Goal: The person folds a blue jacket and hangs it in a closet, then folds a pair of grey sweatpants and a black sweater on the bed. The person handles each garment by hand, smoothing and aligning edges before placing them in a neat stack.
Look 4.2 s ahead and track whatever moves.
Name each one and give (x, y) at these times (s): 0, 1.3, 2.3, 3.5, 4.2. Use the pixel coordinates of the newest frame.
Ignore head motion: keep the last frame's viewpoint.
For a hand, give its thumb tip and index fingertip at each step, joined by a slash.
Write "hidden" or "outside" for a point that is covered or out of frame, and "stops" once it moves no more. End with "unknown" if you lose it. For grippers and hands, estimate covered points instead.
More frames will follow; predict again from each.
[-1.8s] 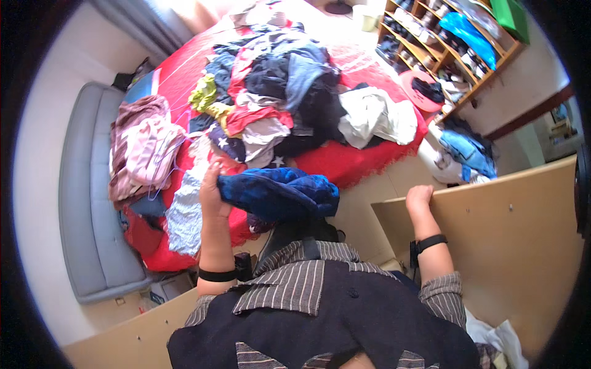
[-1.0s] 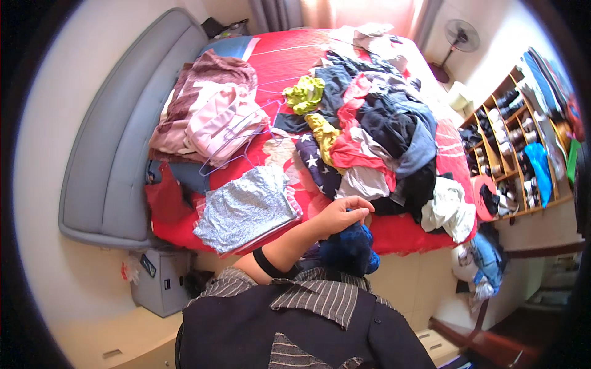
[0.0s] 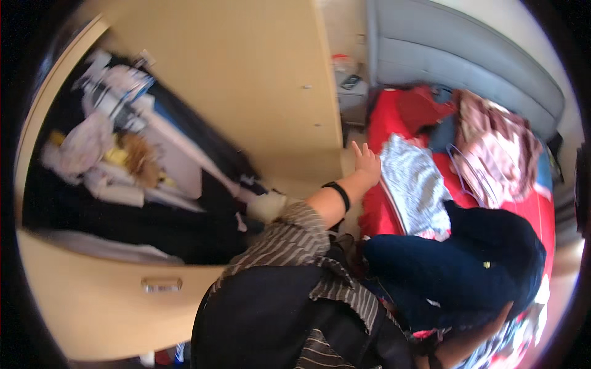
blue patterned puffer vest: (457, 268) (425, 276) (422, 71) (435, 104) (428, 121)
left hand: (375, 173)/(376, 154) (395, 226)/(393, 223) (370, 78)/(371, 73) (429, 69)/(434, 73) (414, 73)/(408, 82)
right hand: (511, 307)/(499, 297) (450, 290)/(455, 281) (468, 32)/(473, 43) (440, 121)/(446, 116) (455, 162)/(454, 166)

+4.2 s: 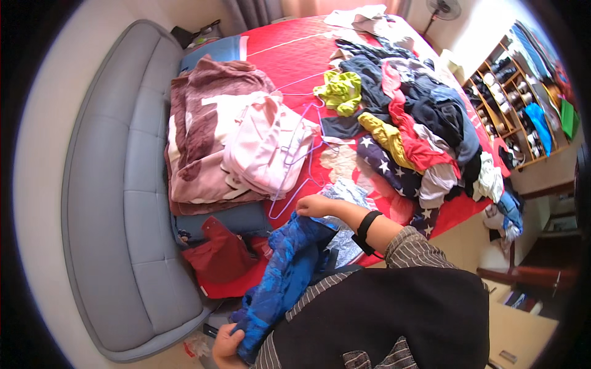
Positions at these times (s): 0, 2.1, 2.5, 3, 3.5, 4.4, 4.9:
blue patterned puffer vest: (282, 277) (260, 311) (274, 320) (289, 340) (280, 339) outside outside
purple clothes hanger: (294, 166) (326, 249) (282, 314) (258, 308) (239, 327) outside hidden
left hand: (239, 331)/(249, 328) (196, 336)/(198, 323) (257, 329)/(245, 315) (277, 347)/(254, 335) (245, 361)/(228, 351) outside unknown
right hand: (298, 211)/(298, 208) (348, 224)/(360, 224) (281, 292)/(289, 286) (256, 320)/(264, 311) (279, 212)/(273, 206) outside outside

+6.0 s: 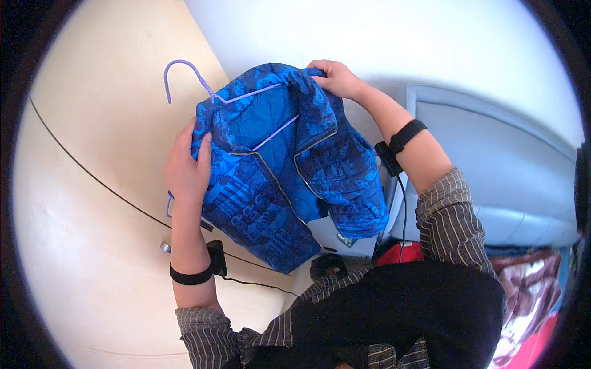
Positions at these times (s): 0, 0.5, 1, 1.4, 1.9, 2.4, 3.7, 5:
blue patterned puffer vest: (282, 161) (268, 159) (265, 153) (264, 166) (252, 164) (263, 166) (266, 144) (256, 187)
purple clothes hanger: (220, 100) (219, 105) (212, 108) (209, 112) (195, 123) (203, 118) (241, 73) (207, 144)
light wooden wardrobe door: (97, 254) (97, 254) (97, 254) (97, 254) (97, 254) (97, 254) (97, 254) outside
left hand: (205, 136)/(194, 120) (206, 136)/(195, 123) (200, 138)/(187, 125) (194, 143)/(184, 134) (184, 150)/(176, 143) (199, 143)/(185, 134) (197, 231)/(186, 231) outside
right hand: (309, 81)/(305, 75) (296, 87)/(300, 65) (311, 95)/(299, 92) (325, 115)/(318, 95) (345, 113)/(340, 95) (266, 104)/(260, 93) (275, 78)/(272, 72) (255, 131)/(250, 129)

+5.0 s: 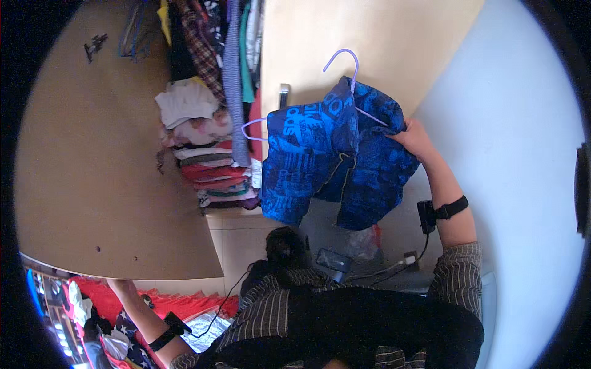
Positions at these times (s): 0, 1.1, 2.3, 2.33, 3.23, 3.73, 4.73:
blue patterned puffer vest: (332, 157) (135, 145) (132, 57) (133, 58) (135, 70) (143, 69) (192, 32)
purple clothes hanger: (353, 90) (109, 107) outside outside outside outside outside
light wooden wardrobe door: (111, 166) (69, 174) stops
bunch of empty hangers: (139, 32) (139, 32) outside outside (151, 8) (166, 3) outside
left hand: (110, 259)/(111, 249) (127, 193)/(121, 183) (104, 26)/(105, 26) (109, 24)/(109, 25) (112, 24)/(109, 24) (142, 17)/(148, 11) (210, 63)/(202, 53)
right hand: (387, 135)/(386, 128) (102, 164)/(113, 149) (158, 13)/(154, 8) (160, 15)/(154, 10) (170, 106)/(166, 102) (197, 114)/(196, 111) (281, 162)/(278, 158)

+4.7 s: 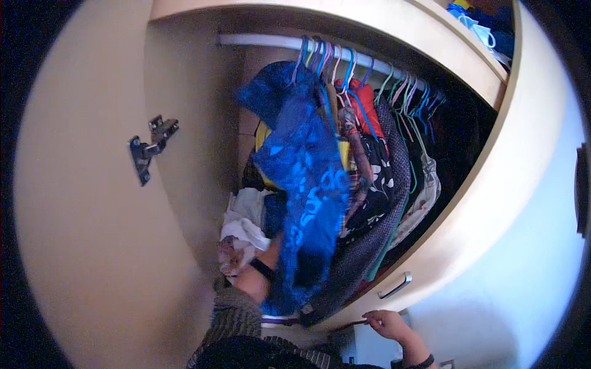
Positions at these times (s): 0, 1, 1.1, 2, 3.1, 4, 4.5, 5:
blue patterned puffer vest: (305, 184) (305, 184) (315, 198) outside hidden hidden hidden hidden
light wooden wardrobe door: (88, 203) (88, 203) (88, 203) (88, 203) (88, 203) (208, 253) (250, 224) (284, 155)
left hand: (295, 205)/(282, 187) (263, 240)/(270, 238) (253, 268)/(253, 263) unknown
right hand: (370, 321)/(365, 317) (281, 317)/(276, 311) (305, 281)/(300, 268) outside outside outside (260, 361)/(256, 357) outside

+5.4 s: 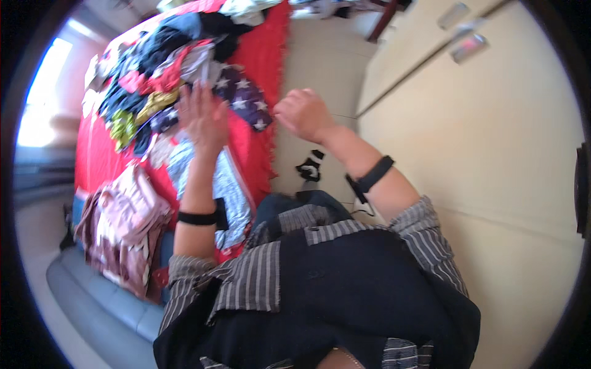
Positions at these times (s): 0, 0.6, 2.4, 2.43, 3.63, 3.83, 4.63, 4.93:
grey-blue sweatshirt: (178, 28) (178, 28) (156, 54) (156, 55) (202, 54) (202, 61) (182, 57) (198, 62)
left hand: (224, 101)/(206, 79) (189, 174)/(191, 183) (148, 36)/(150, 43) (146, 39)/(148, 46) (190, 115)/(192, 111) (178, 112)/(182, 109) (159, 121)/(159, 118) (185, 143)/(185, 140)
right hand: (281, 116)/(285, 113) (289, 76)/(292, 74) (171, 25)/(166, 41) (168, 24)/(163, 39) (218, 30)/(207, 26) (218, 45)/(203, 50) (214, 2)/(210, 5) (232, 19)/(230, 18)

